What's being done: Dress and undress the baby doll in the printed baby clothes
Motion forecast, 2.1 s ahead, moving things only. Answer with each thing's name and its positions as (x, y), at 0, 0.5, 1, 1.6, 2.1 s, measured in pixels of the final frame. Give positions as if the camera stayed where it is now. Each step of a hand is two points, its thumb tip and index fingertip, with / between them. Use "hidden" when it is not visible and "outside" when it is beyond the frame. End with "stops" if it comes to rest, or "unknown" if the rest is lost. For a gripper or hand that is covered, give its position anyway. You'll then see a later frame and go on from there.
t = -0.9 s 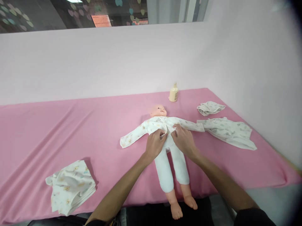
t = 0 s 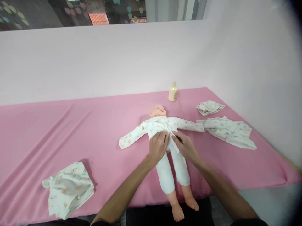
right hand: (173, 136)/(169, 136) (173, 137)/(168, 134) (172, 138)/(167, 133) (171, 143)/(166, 134) (171, 144)/(164, 136)

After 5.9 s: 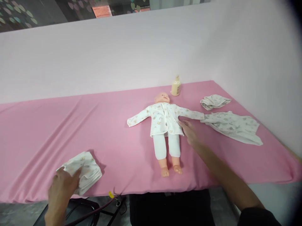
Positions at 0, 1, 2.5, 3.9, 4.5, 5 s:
printed baby pants: (84, 171) (164, 132) (171, 143) hidden (207, 128) (207, 126)
left hand: (82, 166)/(74, 164) (152, 133)/(156, 127) (164, 109)/(160, 107) unknown
right hand: (179, 122)/(182, 120) (172, 119)/(172, 121) (178, 142)/(186, 114) (236, 37)/(224, 38) (210, 89)/(206, 84) (222, 83)/(217, 80)

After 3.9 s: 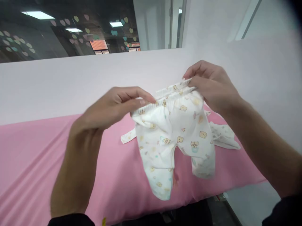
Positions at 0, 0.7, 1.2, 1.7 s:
printed baby pants: (174, 133) (180, 136) (181, 136) (172, 147)
right hand: (190, 80)/(184, 80) (185, 107)/(182, 104) (192, 103)/(188, 101) (175, 133)/(168, 126)

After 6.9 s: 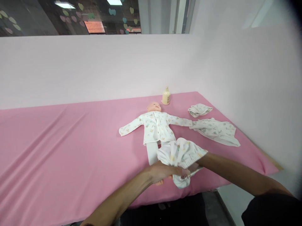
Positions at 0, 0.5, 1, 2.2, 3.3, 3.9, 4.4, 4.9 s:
printed baby pants: (181, 157) (148, 164) (98, 170) (146, 188) (149, 183) (143, 177) (144, 176) (142, 173)
left hand: (187, 172)/(188, 172) (130, 155)/(133, 152) (69, 162)/(74, 156) (134, 174)/(143, 164) (146, 166)/(153, 158) (152, 171)/(152, 159) (156, 173)/(156, 164) (155, 173)/(155, 160)

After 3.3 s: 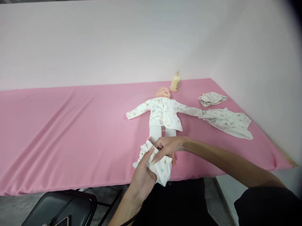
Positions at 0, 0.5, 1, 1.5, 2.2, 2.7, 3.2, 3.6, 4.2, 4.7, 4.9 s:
printed baby pants: (156, 164) (150, 158) (151, 157) (149, 155) (151, 152) (150, 153) (149, 148) (153, 141) (153, 143) stops
left hand: (154, 148)/(160, 142) (159, 153)/(159, 143) (163, 156)/(163, 148) (163, 155)/(162, 144) (152, 163)/(155, 157) (155, 156)/(156, 154) (153, 155)/(152, 155) (149, 154)/(144, 150) (154, 160)/(149, 150) (155, 158)/(153, 151) (159, 162)/(152, 151)
right hand: (155, 165)/(160, 163) (157, 171)/(160, 168) (160, 165)/(160, 164) (161, 161)/(159, 158) (162, 153)/(165, 150) (157, 158)/(162, 153) (160, 150)/(160, 147) (159, 136)/(159, 133) (160, 139)/(157, 134) (160, 139)/(154, 133) (160, 143)/(154, 130)

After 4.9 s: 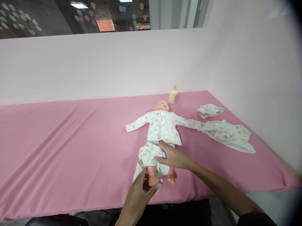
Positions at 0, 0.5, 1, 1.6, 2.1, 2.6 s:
printed baby pants: (152, 159) (151, 159) (156, 162) (156, 159) (161, 167) (161, 168)
left hand: (158, 181)/(151, 167) (155, 178)/(153, 172) (152, 176)/(149, 174) (165, 195)/(156, 194) (167, 198)/(168, 189) (156, 186)/(153, 187)
right hand: (158, 158)/(152, 145) (158, 162)/(153, 149) (169, 157)/(164, 152) (156, 142)/(155, 140) (156, 139)/(155, 137) (165, 153)/(163, 151)

